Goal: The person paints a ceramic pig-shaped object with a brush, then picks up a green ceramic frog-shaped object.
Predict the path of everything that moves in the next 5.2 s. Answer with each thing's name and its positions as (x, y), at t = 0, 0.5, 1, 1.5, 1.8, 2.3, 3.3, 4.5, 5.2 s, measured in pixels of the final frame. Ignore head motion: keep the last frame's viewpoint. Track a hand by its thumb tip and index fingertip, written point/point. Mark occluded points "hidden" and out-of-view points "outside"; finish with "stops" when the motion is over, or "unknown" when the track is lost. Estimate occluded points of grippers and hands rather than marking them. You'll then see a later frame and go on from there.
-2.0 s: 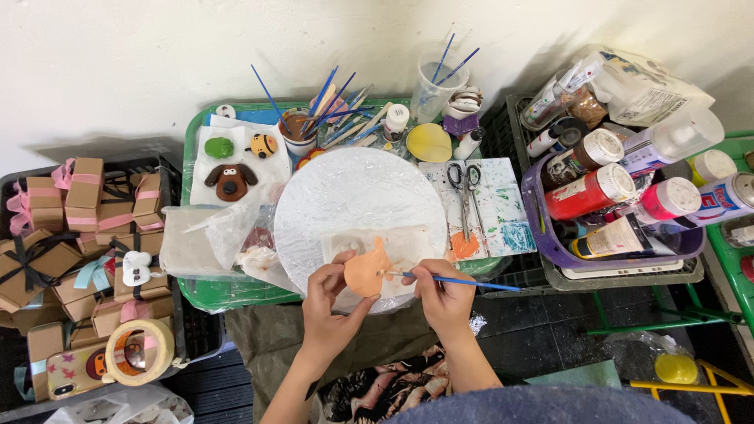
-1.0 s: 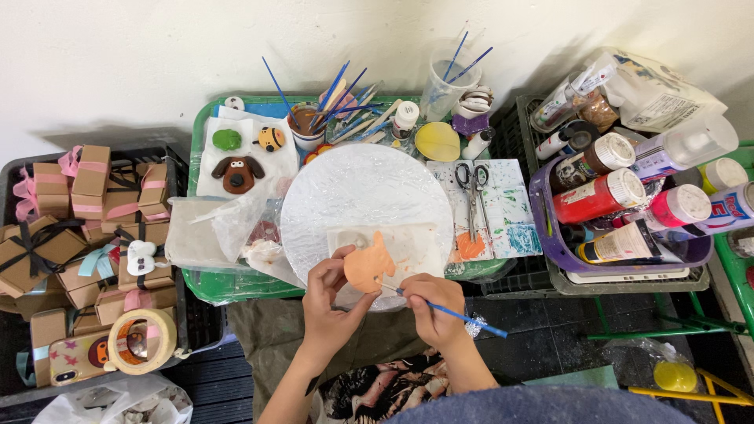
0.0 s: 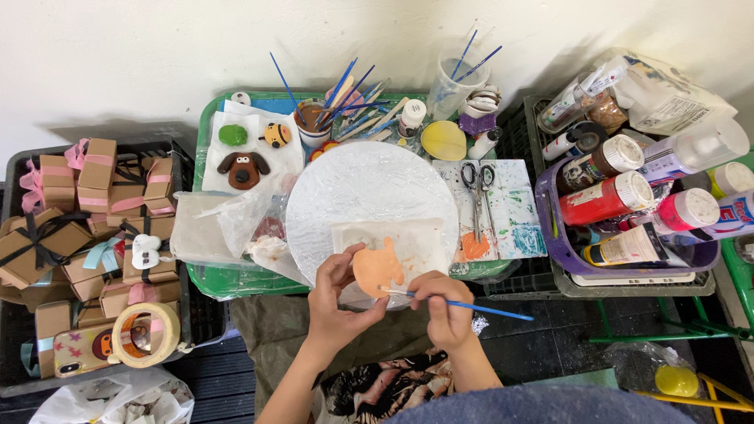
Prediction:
blue-handled paintbrush: (457, 304) (473, 290) (444, 303) (481, 297) (493, 282) (468, 300) (458, 324) (457, 277) (507, 274)
right hand: (433, 296)/(420, 294) (447, 280)/(437, 282) (408, 291)/(406, 295) (445, 279)/(433, 282) (484, 274)/(472, 274) (441, 290)/(432, 292) (432, 307)/(423, 305) (448, 269)/(433, 276) (504, 263)/(488, 268)

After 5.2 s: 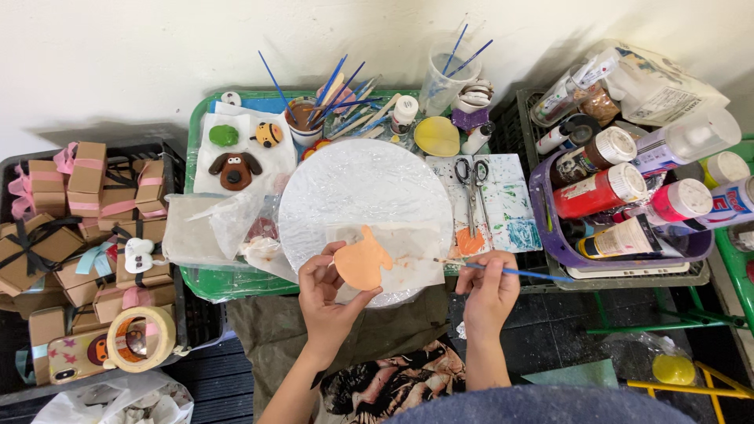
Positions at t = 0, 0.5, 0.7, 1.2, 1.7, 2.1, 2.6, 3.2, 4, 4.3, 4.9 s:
orange ceramic pig figure: (360, 261) (361, 261) (363, 261) (363, 257) (364, 259) (367, 263) (380, 265) (373, 263) stops
blue-handled paintbrush: (502, 270) (451, 320) (457, 314) (546, 266) (507, 256) (514, 256) (482, 318) (462, 319) (470, 303) (472, 302) (462, 296)
left hand: (377, 288)/(337, 258) (380, 286)/(336, 259) (381, 287)/(338, 258) (380, 285)/(339, 255) (381, 289)/(340, 254) (383, 291)/(344, 256) (401, 291)/(358, 258) stops
right hand: (498, 259)/(483, 264) (426, 306)/(423, 301) (434, 301)/(430, 295) (521, 248)/(516, 249) (484, 249)/(485, 251) (490, 247)/(488, 247) (450, 295)/(458, 294) (433, 299)/(437, 299) (438, 289)/(439, 286) (441, 288)/(443, 286) (427, 282)/(429, 281)

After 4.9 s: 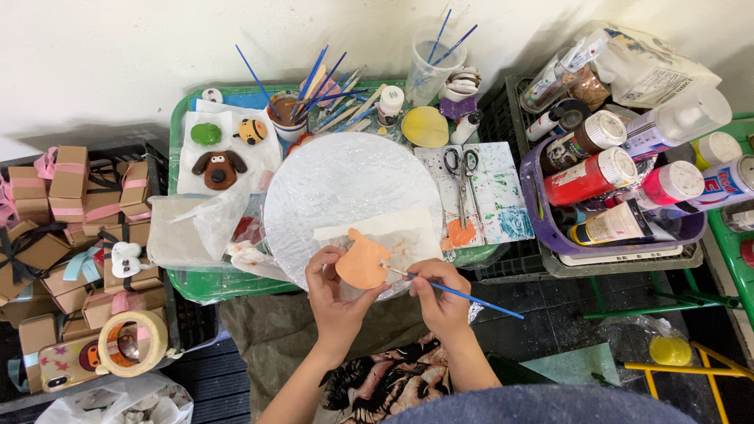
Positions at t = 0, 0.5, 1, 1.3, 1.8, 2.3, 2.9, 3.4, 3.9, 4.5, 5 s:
blue-handled paintbrush: (452, 291) (454, 273) (454, 269) (463, 267) (458, 279) (445, 300) (449, 297) (450, 292) (448, 291) (456, 288) (468, 284)
right hand: (417, 278)/(419, 276) (421, 263)/(422, 265) (423, 260)/(422, 261) (433, 255)/(429, 259) (420, 267)/(419, 266) (405, 278)/(411, 275) (414, 279)/(415, 279) (411, 273)/(409, 272) (411, 273)/(411, 270) (419, 270)/(415, 270) (434, 269)/(434, 268)

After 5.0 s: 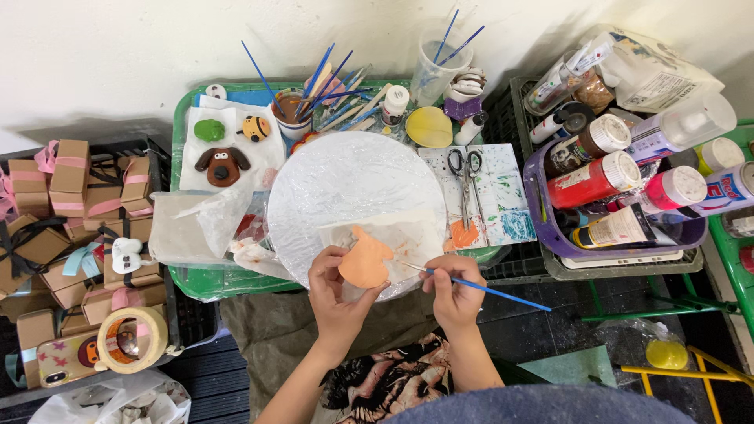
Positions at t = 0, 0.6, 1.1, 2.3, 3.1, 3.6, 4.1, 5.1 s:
orange ceramic pig figure: (365, 260) (286, 254) (272, 238) (257, 194) (268, 195) (267, 203) (261, 213) (357, 248)
blue-handled paintbrush: (474, 285) (394, 234) (371, 228) stops
pink tweezers: hidden hidden hidden hidden hidden (374, 120) (396, 127) (425, 281)
left hand: (385, 284)/(343, 258) (317, 272)/(258, 258) (302, 256)/(240, 239) (283, 217)/(225, 191) (293, 217)/(239, 190) (294, 224)/(238, 200) (290, 233)/(231, 214) (378, 273)/(330, 249)
right hand: (439, 269)/(439, 268) (397, 239)/(385, 216) (415, 201)/(419, 188) (431, 167)/(429, 153) (375, 164)/(358, 139) (383, 131)/(385, 123) (397, 128)/(394, 126) (402, 274)/(411, 261)

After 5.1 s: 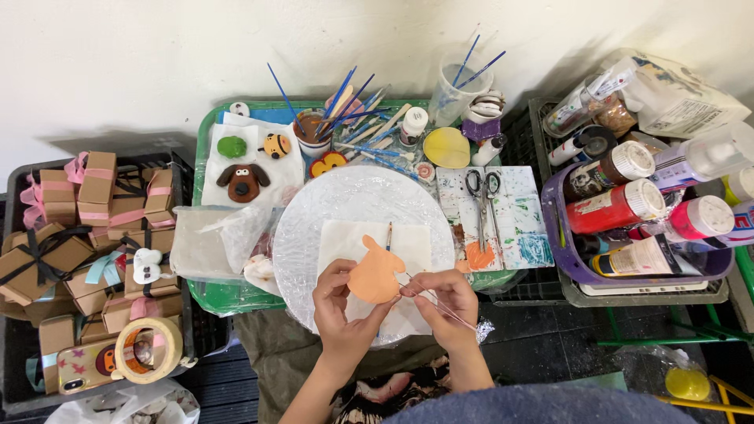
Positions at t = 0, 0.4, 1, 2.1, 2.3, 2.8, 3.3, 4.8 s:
orange ceramic pig figure: (375, 273) (374, 274) (374, 274) (378, 278) (378, 279) (377, 278) (378, 279) (287, 261)
pink tweezers: (441, 306) (437, 304) (436, 306) (441, 300) (441, 300) (443, 300) (439, 305) (397, 237)
left hand: (395, 298)/(349, 274) (393, 299)/(347, 275) (392, 298)/(348, 274) (395, 304)/(350, 279) (395, 304)/(350, 279) (394, 305)/(351, 280) (395, 305)/(350, 280) (317, 282)/(257, 263)
right hand: (417, 298)/(426, 286) (412, 297)/(423, 288) (409, 299)/(420, 292) (414, 296)/(423, 291) (414, 298)/(421, 292) (420, 296)/(427, 292) (411, 301)/(420, 297) (375, 243)/(376, 233)

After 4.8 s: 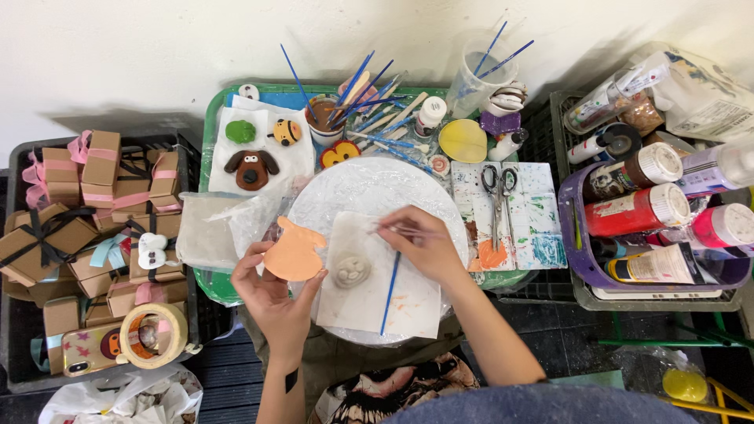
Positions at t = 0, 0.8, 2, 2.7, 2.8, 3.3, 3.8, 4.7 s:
orange ceramic pig figure: (295, 252) (303, 252) (306, 251) (323, 253) (327, 254) (349, 258) stops
blue-handled paintbrush: (391, 283) (391, 283) (391, 283) (391, 283) (391, 277) (497, 268) (434, 302) (425, 302)
pink tweezers: (408, 232) (398, 195) (366, 207) stops
left hand: (324, 274)/(264, 254) (332, 274)/(275, 253) (335, 275)/(278, 253) (347, 280)/(293, 256) (349, 280)/(296, 257) (370, 285)/(320, 258) stops
right hand: (383, 237)/(385, 227) (388, 198)/(384, 190) (410, 221)/(422, 206) (401, 274)/(386, 265) (405, 273)/(390, 263) (461, 253)/(473, 253) (409, 289)/(423, 290) (403, 292)/(415, 292)

